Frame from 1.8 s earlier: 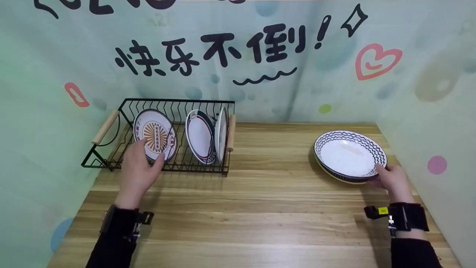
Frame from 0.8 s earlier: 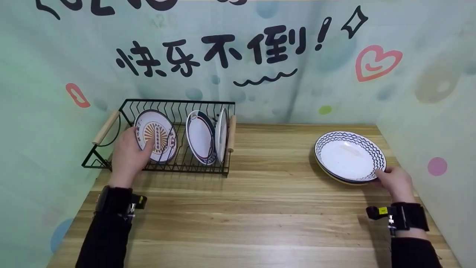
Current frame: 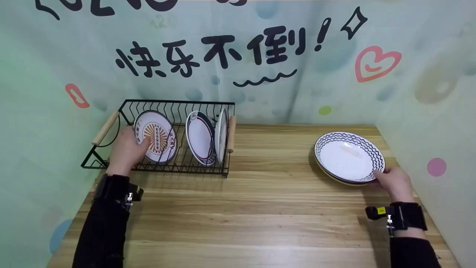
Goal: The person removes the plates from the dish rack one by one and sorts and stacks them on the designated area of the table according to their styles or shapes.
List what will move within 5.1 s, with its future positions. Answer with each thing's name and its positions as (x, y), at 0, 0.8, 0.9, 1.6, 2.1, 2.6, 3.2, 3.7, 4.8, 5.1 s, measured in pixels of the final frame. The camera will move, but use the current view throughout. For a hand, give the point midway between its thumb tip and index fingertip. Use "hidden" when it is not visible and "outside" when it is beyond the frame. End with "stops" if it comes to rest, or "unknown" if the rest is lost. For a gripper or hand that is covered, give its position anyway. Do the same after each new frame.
small plate with orange sunburst design: (155, 138) (155, 138) (155, 138) (156, 138) (156, 137) (155, 137) (151, 133) (145, 126) (139, 111) (144, 110)
left hand: (140, 129) (138, 129) (139, 129) (137, 129) (135, 131) (136, 132) (134, 130) (126, 127) (119, 122) (121, 120)
right hand: (376, 169) (375, 170) (376, 169) (380, 159) (373, 155) (367, 153) (358, 153) (351, 152) (344, 151) (342, 150)

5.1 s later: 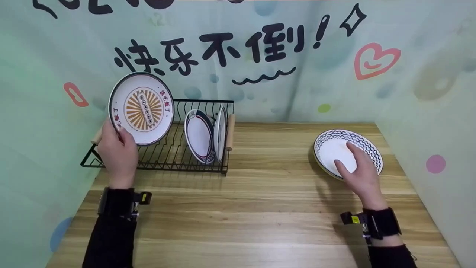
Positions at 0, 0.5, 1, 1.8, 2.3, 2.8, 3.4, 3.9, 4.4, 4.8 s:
small plate with orange sunburst design: (142, 109) (152, 108) (164, 110) (197, 116) (213, 122) (227, 128) (245, 139) (255, 145) (262, 152) (267, 155)
left hand: (120, 118) (130, 120) (141, 123) (172, 126) (186, 130) (200, 135) (217, 142) (227, 148) (235, 152) (239, 154)
right hand: (341, 147) (337, 145) (332, 143) (325, 140) (319, 140) (312, 142) (304, 144) (299, 147) (295, 148) (295, 149)

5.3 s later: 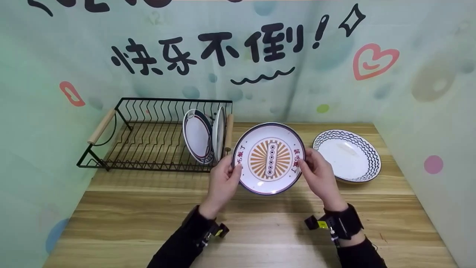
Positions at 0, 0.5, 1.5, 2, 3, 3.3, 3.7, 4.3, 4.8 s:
small plate with orange sunburst design: (269, 159) (271, 159) (279, 155) (279, 157) (277, 160) (278, 159) (275, 159) stops
left hand: (241, 156) (243, 155) (226, 143) (213, 137) (190, 130) (184, 128) (180, 127) (180, 124) (179, 122)

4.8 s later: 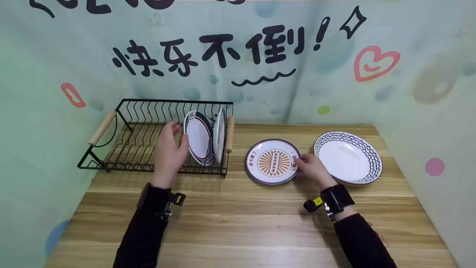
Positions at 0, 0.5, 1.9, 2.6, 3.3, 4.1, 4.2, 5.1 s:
white plate with dark green rim and red ring: (199, 138) (199, 138) (199, 138) (198, 138) (197, 136) (187, 125) (186, 124) (175, 108)
left hand: (180, 123) (182, 121) (186, 126) (188, 134) (185, 134) (173, 127) (172, 126) (159, 117)

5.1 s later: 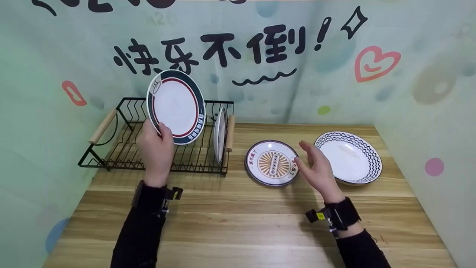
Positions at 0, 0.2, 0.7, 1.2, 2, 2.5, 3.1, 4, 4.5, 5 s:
white plate with dark green rim and red ring: (176, 107) (177, 106) (192, 112) (209, 120) (233, 132) (243, 139) (256, 148) (268, 158) (269, 161) (272, 161)
left hand: (160, 116) (161, 117) (174, 122) (189, 129) (211, 137) (221, 141) (233, 148) (244, 154) stops

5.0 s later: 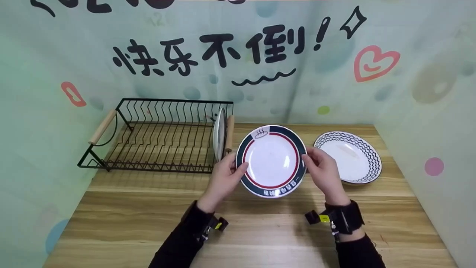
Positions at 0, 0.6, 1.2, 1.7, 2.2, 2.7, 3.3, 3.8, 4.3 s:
white plate with dark green rim and red ring: (271, 162) (278, 158) (282, 157) (283, 158) (283, 158) (282, 160) (280, 160) (277, 161) (275, 161)
left hand: (247, 155) (241, 149) (231, 143) (221, 139) (213, 136) (209, 134) (207, 132) stops
right hand: (300, 148) (307, 145) (310, 146) (311, 146) (310, 148) (308, 151) (305, 152) (303, 154) (300, 154)

